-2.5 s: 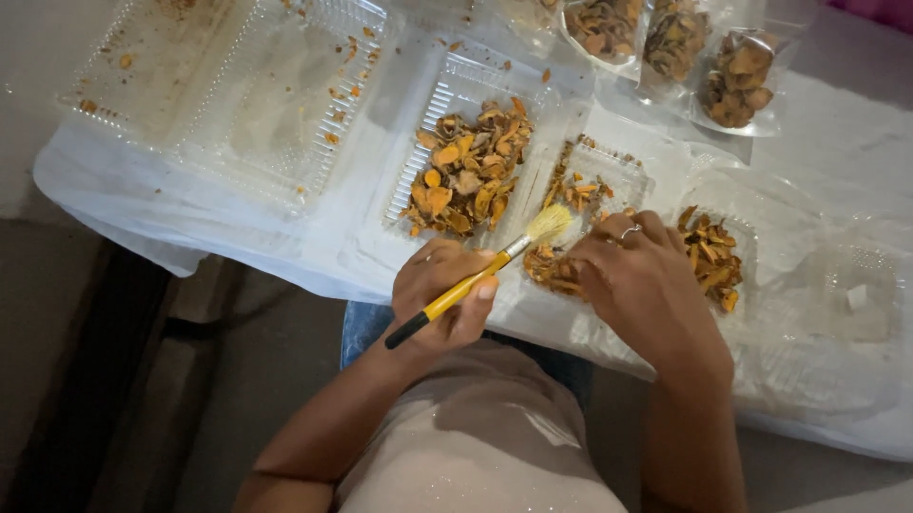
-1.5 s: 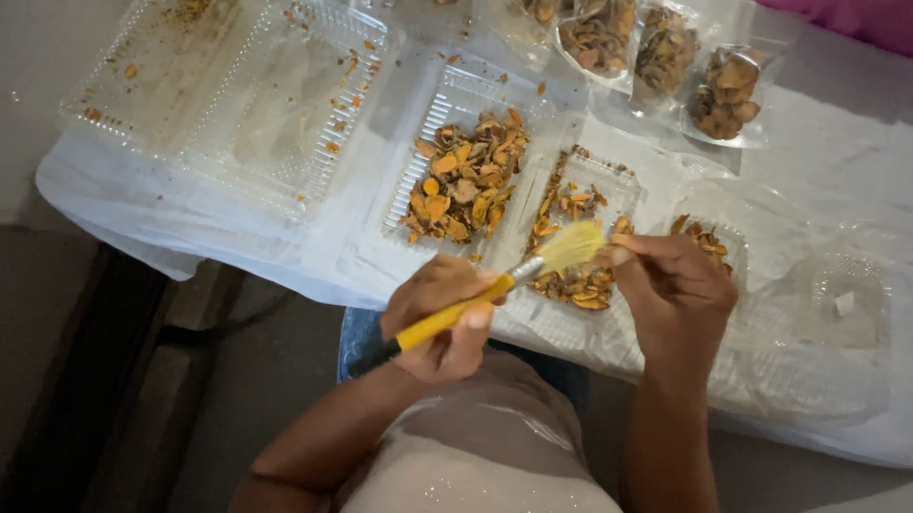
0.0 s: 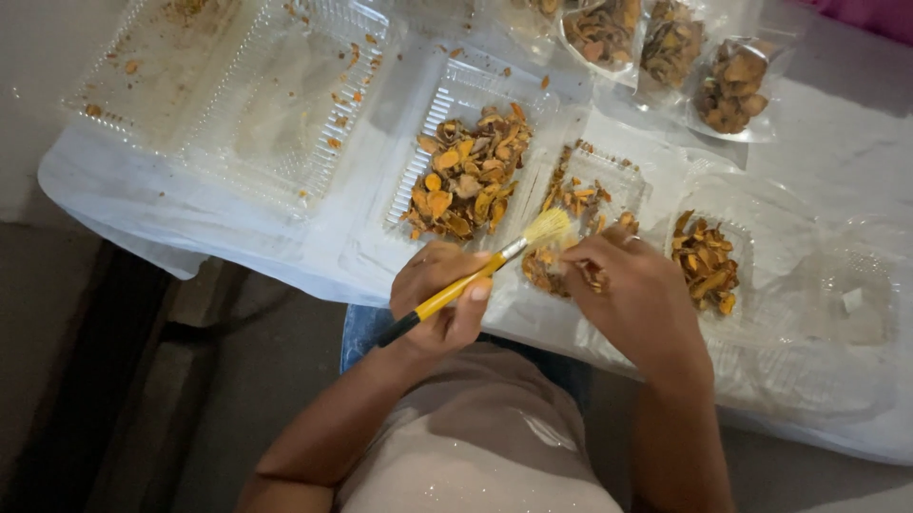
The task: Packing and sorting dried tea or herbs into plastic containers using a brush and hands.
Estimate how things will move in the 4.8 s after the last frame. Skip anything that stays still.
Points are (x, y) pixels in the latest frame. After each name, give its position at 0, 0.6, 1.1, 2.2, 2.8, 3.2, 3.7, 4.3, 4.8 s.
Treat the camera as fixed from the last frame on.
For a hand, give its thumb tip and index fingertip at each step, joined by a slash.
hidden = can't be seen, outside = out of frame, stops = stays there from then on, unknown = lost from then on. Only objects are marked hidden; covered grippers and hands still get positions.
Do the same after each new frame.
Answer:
yellow-handled paintbrush: (474, 279) (487, 301) (508, 278) (476, 283) (489, 284) (475, 276) (479, 279) (506, 299) (485, 281)
dried orange herb slice: (561, 258) (606, 226) (628, 233) (579, 230) (665, 246) hidden hidden hidden hidden
dried orange herb slice: hidden hidden hidden hidden hidden hidden hidden (610, 244) (726, 278)
left hand: (485, 279)/(489, 259) (492, 306)/(495, 281) (521, 283)/(519, 273) (489, 296)/(489, 269) (501, 284)/(502, 274) (485, 282)/(481, 261) (488, 287)/(487, 262) (523, 312)/(522, 291) (496, 282)/(495, 264)
right hand: (563, 268)/(562, 266) (613, 249)/(616, 224) (634, 248)/(664, 214) (578, 246)/(587, 233) (684, 251)/(685, 248) (663, 254)/(670, 239) (624, 247)/(621, 254) (629, 247)/(668, 208) (738, 274)/(764, 258)

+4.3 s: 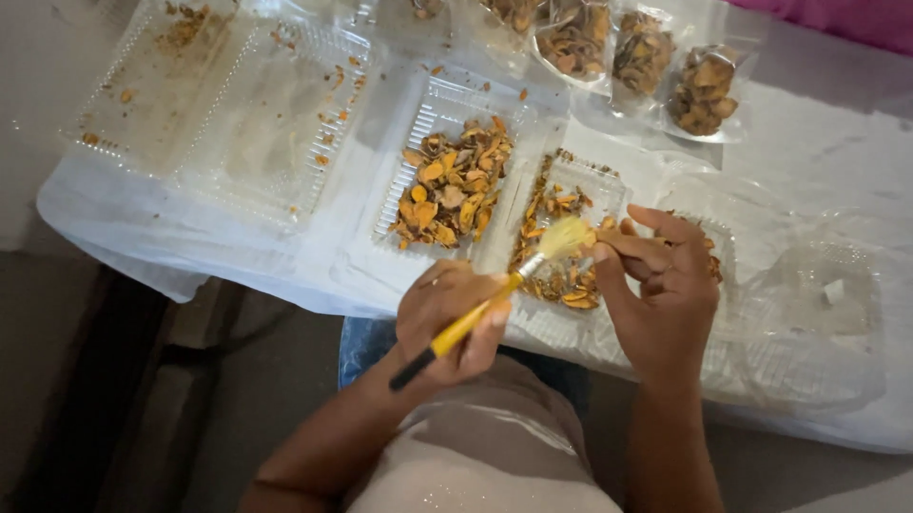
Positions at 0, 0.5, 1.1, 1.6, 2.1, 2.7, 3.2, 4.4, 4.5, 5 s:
yellow-handled paintbrush: (489, 305) (468, 289) (470, 288) (464, 295) (510, 283) (478, 278) (489, 292) (480, 288) (487, 309) (471, 295)
dried orange herb slice: (588, 248) (704, 277) hidden hidden hidden hidden hidden hidden hidden hidden
dried orange herb slice: hidden hidden hidden (586, 241) (597, 233) (679, 231) hidden hidden hidden hidden
dried orange herb slice: hidden hidden hidden hidden hidden hidden hidden (588, 244) (593, 245) (708, 270)
left hand: (506, 317)/(504, 297) (478, 289)/(477, 272) (482, 294)/(478, 274) (471, 302)/(472, 286) (526, 291)/(526, 269) (493, 280)/(490, 262) (500, 301)/(498, 274) (492, 292)/(491, 272) (493, 320)/(496, 322) (481, 305)/(478, 278)
right hand: (605, 250)/(640, 211) (715, 272)/(738, 255) (580, 296)/(580, 282) (592, 256)/(593, 250) (596, 244)/(608, 235) (694, 238)/(700, 232) (669, 252)/(678, 237) (600, 254)/(620, 234) (597, 256)/(617, 240) (723, 273)/(727, 268)

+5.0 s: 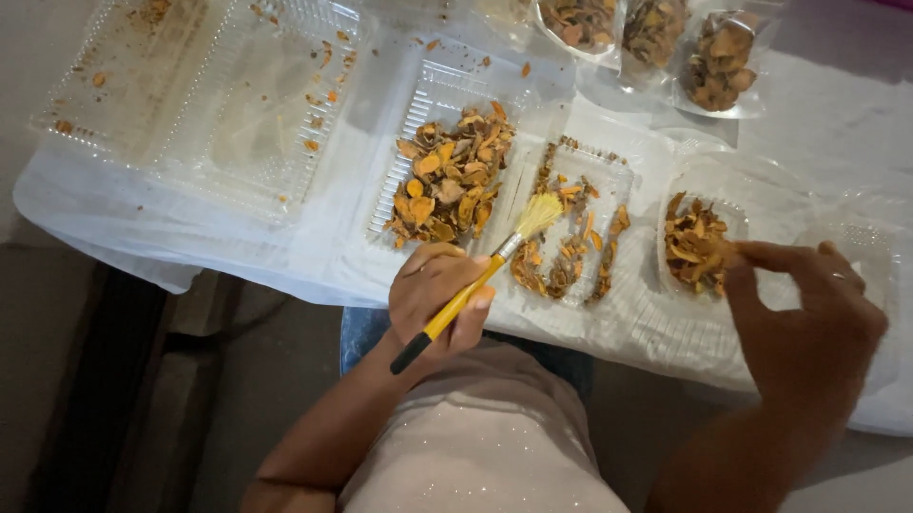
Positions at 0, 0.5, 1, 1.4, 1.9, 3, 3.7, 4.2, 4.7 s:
yellow-handled paintbrush: (475, 285) (480, 289) (482, 290) (483, 291) (481, 292) (474, 282) (472, 287) (485, 309) (484, 284)
dried orange herb slice: hidden hidden hidden hidden hidden hidden (565, 240) (603, 234) (664, 227)
left hand: (485, 295)/(482, 266) (492, 298)/(487, 270) (493, 301)/(490, 270) (494, 301)/(491, 270) (494, 302)/(491, 271) (484, 293)/(482, 261) (485, 294)/(482, 265) (498, 327)/(503, 291) (500, 288)/(502, 282)
right hand: (741, 255)/(746, 250) (609, 238)/(626, 209) (617, 241)/(620, 232) (613, 240)/(620, 230) (596, 237)/(590, 229) (658, 245)/(673, 240) (573, 240)/(586, 240) (594, 251)/(615, 238) (676, 239)/(682, 234)

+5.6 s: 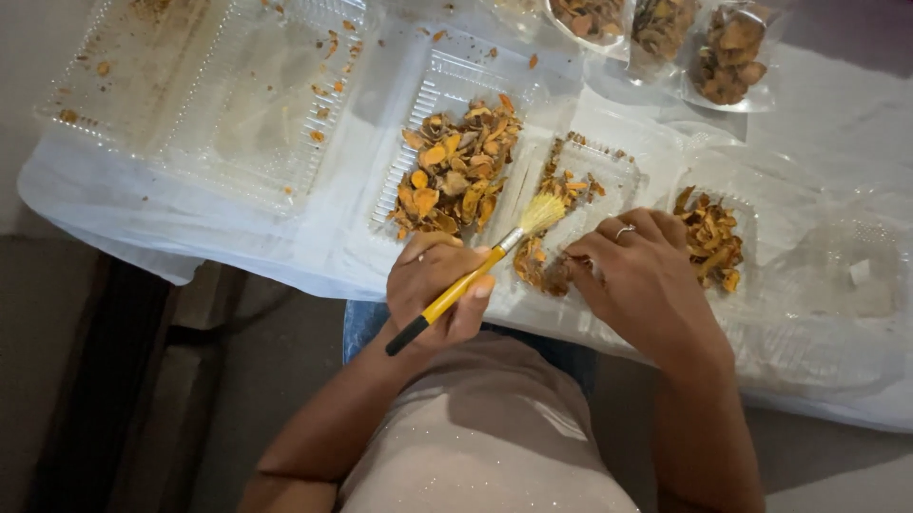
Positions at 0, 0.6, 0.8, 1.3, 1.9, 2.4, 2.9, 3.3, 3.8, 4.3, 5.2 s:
yellow-handled paintbrush: (475, 275) (476, 299) (519, 292) (464, 271) (458, 275) (487, 285) (461, 282) (459, 275) (457, 278) (460, 290) (479, 286)
dried orange herb slice: hidden (603, 243) (625, 237) hidden hidden hidden hidden hidden hidden hidden hidden
left hand: (489, 286)/(485, 260) (498, 300)/(500, 278) (526, 299)/(531, 278) (474, 276)/(471, 252) (472, 273)/(472, 253) (497, 292)/(498, 272) (476, 290)/(472, 263) (467, 284)/(466, 258) (468, 285)/(465, 260) (462, 309)/(461, 280) (485, 290)/(489, 276)
right hand: (568, 264)/(571, 255) (603, 256)/(619, 238) (619, 247)/(625, 237) (709, 232)/(718, 232) (537, 243)/(546, 244) (594, 231)/(598, 220) (734, 241)/(736, 237) (553, 270)/(566, 235) (519, 267)/(527, 256) (579, 246)/(577, 239) (580, 247)/(587, 243)

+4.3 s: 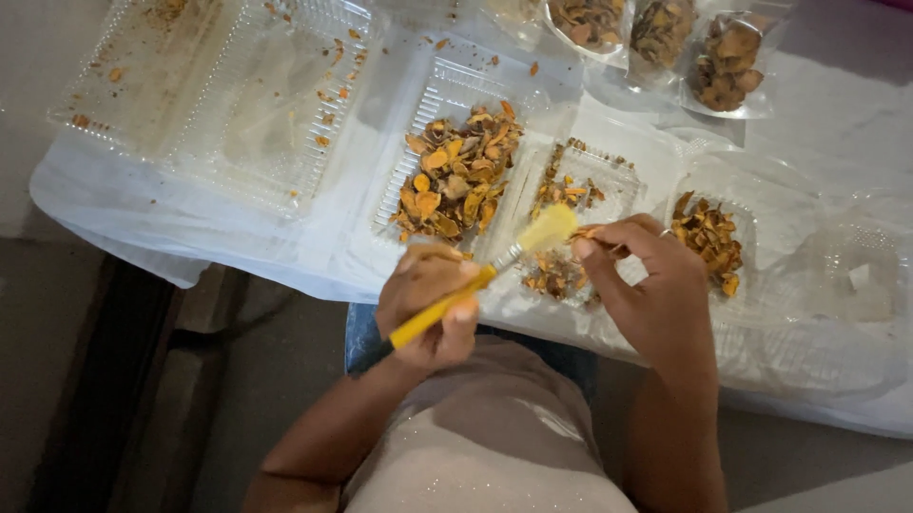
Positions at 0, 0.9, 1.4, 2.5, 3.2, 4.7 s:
yellow-handled paintbrush: (466, 289) (485, 286) (485, 281) (496, 298) (513, 318) (486, 289)
dried orange herb slice: (582, 235) (592, 236) (583, 233) (608, 224) (626, 223) hidden
left hand: (468, 307)/(468, 279) (491, 290)/(495, 276) (503, 279)/(499, 264) (511, 302)/(505, 291) (528, 316)/(525, 295) (500, 287)/(495, 274)
right hand: (583, 247)/(581, 240) (585, 248)/(591, 245) (590, 244)/(585, 245) (608, 245)/(602, 239) (635, 243)/(619, 234) (665, 246)/(683, 239)

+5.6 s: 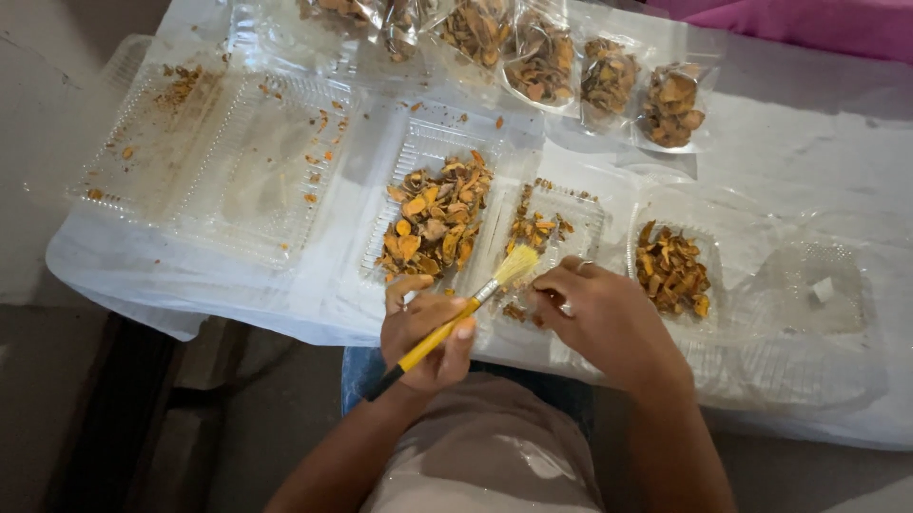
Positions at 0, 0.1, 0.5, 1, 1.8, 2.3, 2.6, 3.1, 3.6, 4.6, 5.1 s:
yellow-handled paintbrush: (452, 323) (443, 319) (466, 311) (458, 319) (433, 313) (432, 314) (442, 328) (484, 308) (449, 305) (431, 302) (430, 305)
dried orange herb slice: hidden (540, 277) (572, 267) (596, 269) hidden hidden hidden hidden hidden hidden hidden
dried orange herb slice: hidden hidden hidden hidden hidden (531, 263) (563, 256) (574, 253) (647, 242) hidden hidden
left hand: (474, 323)/(466, 308) (463, 321)/(458, 305) (481, 311)/(475, 307) (482, 312)/(475, 306) (450, 308)/(444, 302) (449, 309)/(443, 303) (457, 328)/(455, 316) (494, 305)/(493, 310) (467, 301)/(461, 291) (443, 298)/(439, 290) (448, 300)/(440, 293)
right hand: (532, 301)/(537, 296) (541, 290)/(536, 282) (569, 278)/(577, 262) (594, 270)/(601, 266) (519, 259)/(545, 222) (538, 271)/(530, 266) (572, 269)/(577, 249) (575, 269)/(583, 254) (663, 246)/(664, 236) (497, 286)/(522, 271) (517, 282)/(522, 278)

